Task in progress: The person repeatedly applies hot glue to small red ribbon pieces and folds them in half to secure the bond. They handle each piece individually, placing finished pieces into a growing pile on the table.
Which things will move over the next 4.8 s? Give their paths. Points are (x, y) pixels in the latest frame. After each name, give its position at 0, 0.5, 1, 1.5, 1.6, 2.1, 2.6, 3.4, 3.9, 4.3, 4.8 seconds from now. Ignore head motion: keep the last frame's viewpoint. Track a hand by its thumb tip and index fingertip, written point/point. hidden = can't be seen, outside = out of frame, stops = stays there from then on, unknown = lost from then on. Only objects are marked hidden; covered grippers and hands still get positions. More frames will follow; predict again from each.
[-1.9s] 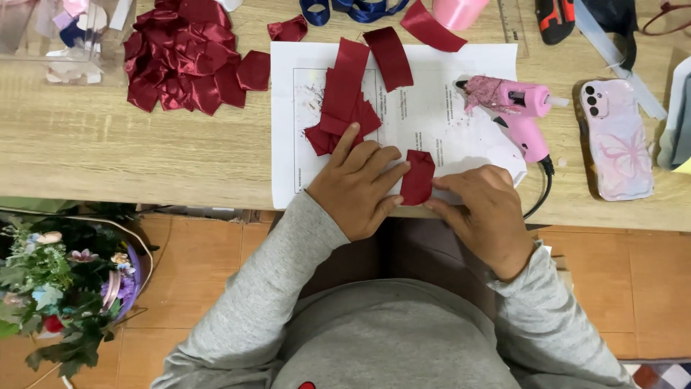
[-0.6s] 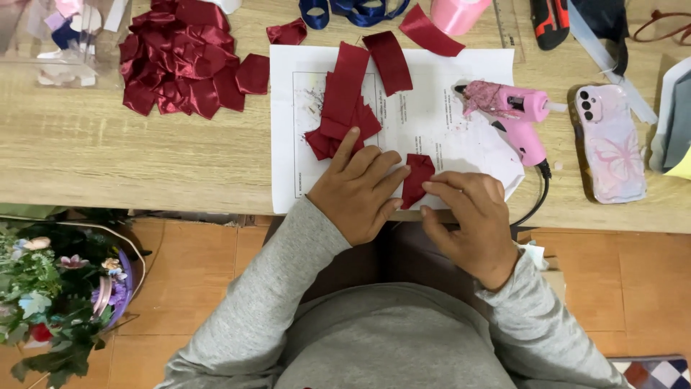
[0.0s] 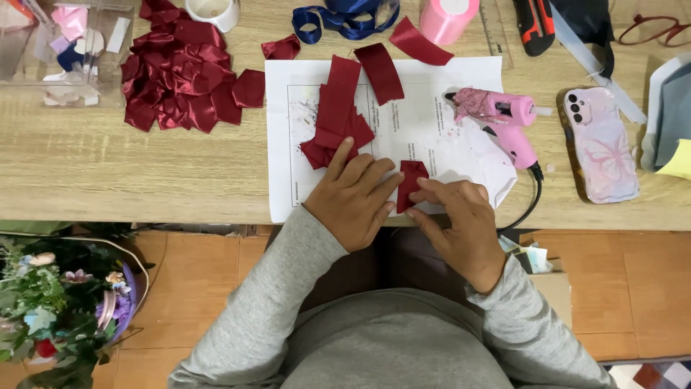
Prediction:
left hand: (397, 203)/(399, 176) (398, 203)/(399, 177) (402, 206)/(409, 161) (421, 225)/(415, 163) (421, 229)/(413, 164) (420, 239)/(415, 163) (421, 240)/(414, 163) (422, 243)/(414, 162) (424, 239)/(420, 164) (407, 167)/(410, 151) (405, 161)/(401, 152)
right hand: (411, 210)/(421, 180) (413, 196)/(417, 188) (400, 214)/(408, 189) (398, 229)/(408, 189) (399, 229)/(407, 188) (398, 228)/(408, 189) (400, 234)/(450, 179) (397, 231)/(420, 185) (423, 241)/(457, 202) (420, 246)/(433, 223) (418, 249)/(438, 214)

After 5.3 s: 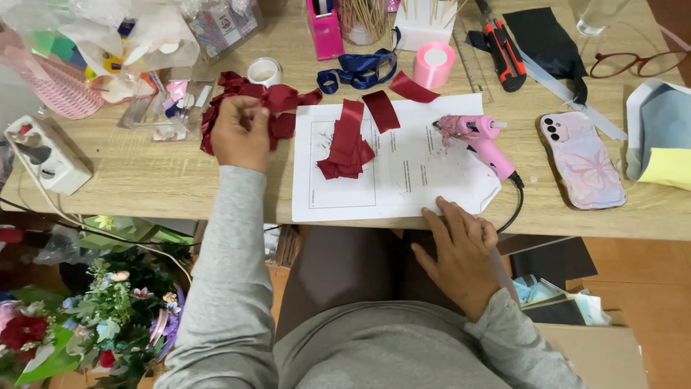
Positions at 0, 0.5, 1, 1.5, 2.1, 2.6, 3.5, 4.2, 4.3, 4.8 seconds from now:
red satin ribbon piece: (350, 125) (350, 125) (349, 110) (397, 182) stops
pink hot glue gun: (475, 134) (475, 134) (475, 134) (475, 134) (475, 131) (513, 110) (422, 149) (439, 147) (440, 148) (431, 149)
left hand: (264, 111)/(256, 104) (339, 121)/(341, 99) (339, 94)/(344, 62) (392, 162)/(399, 136) (387, 201)/(392, 175) (388, 202)/(391, 179) (389, 205)/(390, 178) stops
right hand: (414, 243)/(425, 211) (413, 246)/(422, 211) (414, 245)/(422, 214) (412, 249)/(420, 212) (473, 157)/(496, 128) (484, 135)/(483, 128) (416, 175)/(425, 169) (435, 173)/(446, 164) (434, 174)/(444, 166) (417, 178)/(436, 155)

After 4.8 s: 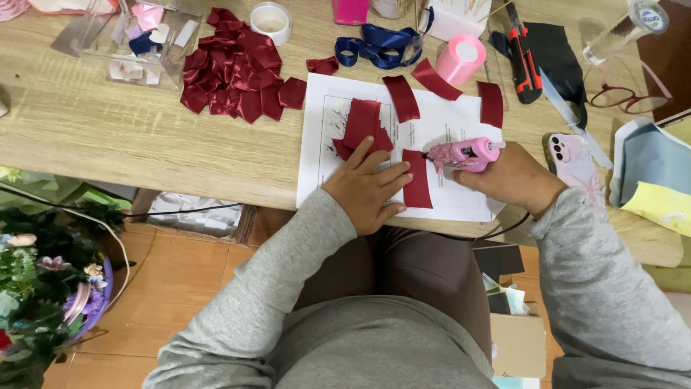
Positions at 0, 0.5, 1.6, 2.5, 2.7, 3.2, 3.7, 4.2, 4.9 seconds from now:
pink hot glue gun: (466, 155) (472, 189) (472, 205) (495, 140) stops
left hand: (408, 209)/(408, 176) (400, 201)/(410, 178) (400, 200)/(412, 178) (404, 200)/(410, 178) (404, 201)/(409, 180) (400, 200)/(403, 179) stops
right hand: (447, 182)/(461, 159) (456, 212)/(447, 192) (462, 223)/(460, 214) (475, 161)/(494, 139) (509, 150)/(561, 118) (423, 173)/(428, 157) (418, 166)/(409, 161) (414, 167)/(409, 168) (427, 175)/(410, 152)

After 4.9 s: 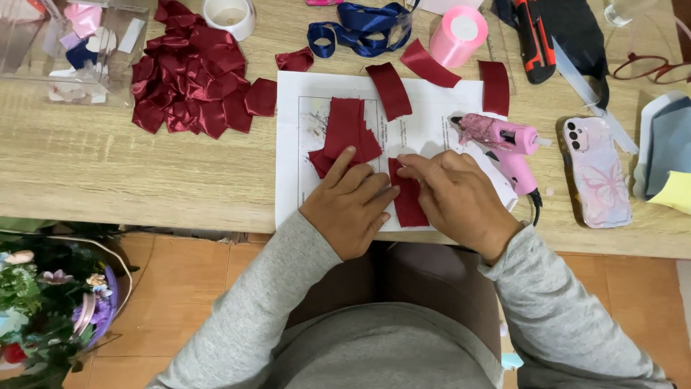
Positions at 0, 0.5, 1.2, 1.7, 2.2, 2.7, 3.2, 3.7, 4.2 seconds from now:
right hand: (424, 184)/(403, 160) (426, 177)/(416, 154) (406, 176)/(399, 169) (412, 181)/(403, 184) (425, 183)/(404, 185) (426, 189)/(405, 177) (427, 187)/(406, 169) (460, 239)/(440, 228) (446, 245)/(425, 230)

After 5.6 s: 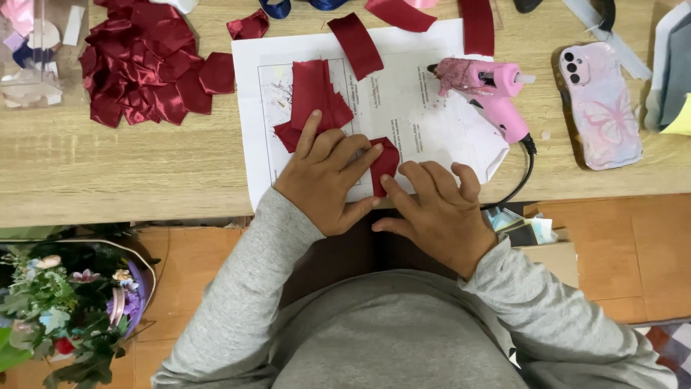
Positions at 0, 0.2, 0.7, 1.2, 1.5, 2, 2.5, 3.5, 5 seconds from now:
red satin ribbon piece: (384, 164) (383, 166) (384, 165) (387, 156) (386, 154) (387, 151) (387, 152) (389, 155) (114, 93)
left hand: (382, 200)/(379, 149) (382, 198)/(377, 151) (367, 191)/(379, 149) (366, 191)/(381, 144) (367, 190)/(380, 147) (379, 193)/(381, 143) (390, 200)/(381, 138) (370, 177)/(381, 136) (125, 75)/(122, 71)
right hand: (373, 221)/(385, 176) (385, 217)/(395, 167) (394, 192)/(389, 161) (392, 177)/(384, 167) (393, 179)/(381, 169) (368, 209)/(380, 165) (363, 209)/(381, 166) (355, 229)/(380, 157) (487, 26)/outside

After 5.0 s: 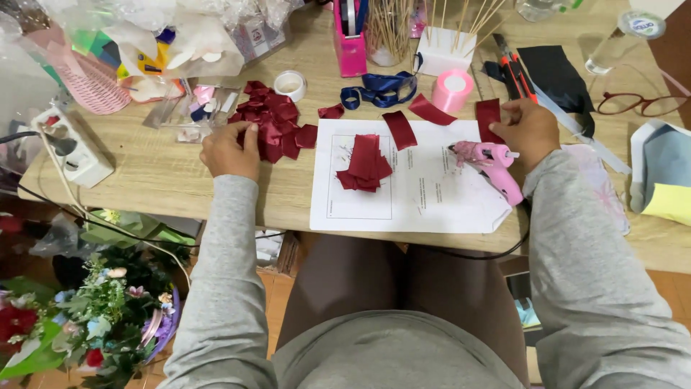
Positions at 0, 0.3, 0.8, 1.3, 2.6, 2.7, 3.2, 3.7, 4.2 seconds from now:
red satin ribbon piece: (489, 120) (535, 99) (420, 195) (423, 204) stops
pink hot glue gun: (489, 160) (489, 160) (489, 160) (502, 147) (472, 161) (472, 166) (451, 185) (452, 183) (461, 182)
left hand: (253, 128)/(250, 126) (289, 149)/(280, 132) (428, 243)/(421, 207) (424, 237)/(418, 205) (420, 241)/(415, 207) stops
right hand: (493, 126)/(505, 109) (542, 105)/(542, 106) (425, 216)/(420, 206) (496, 169)/(526, 146) (464, 183)/(468, 168) (461, 187)/(467, 173) (421, 196)/(440, 187) (420, 199)/(444, 188) (421, 196)/(447, 186)

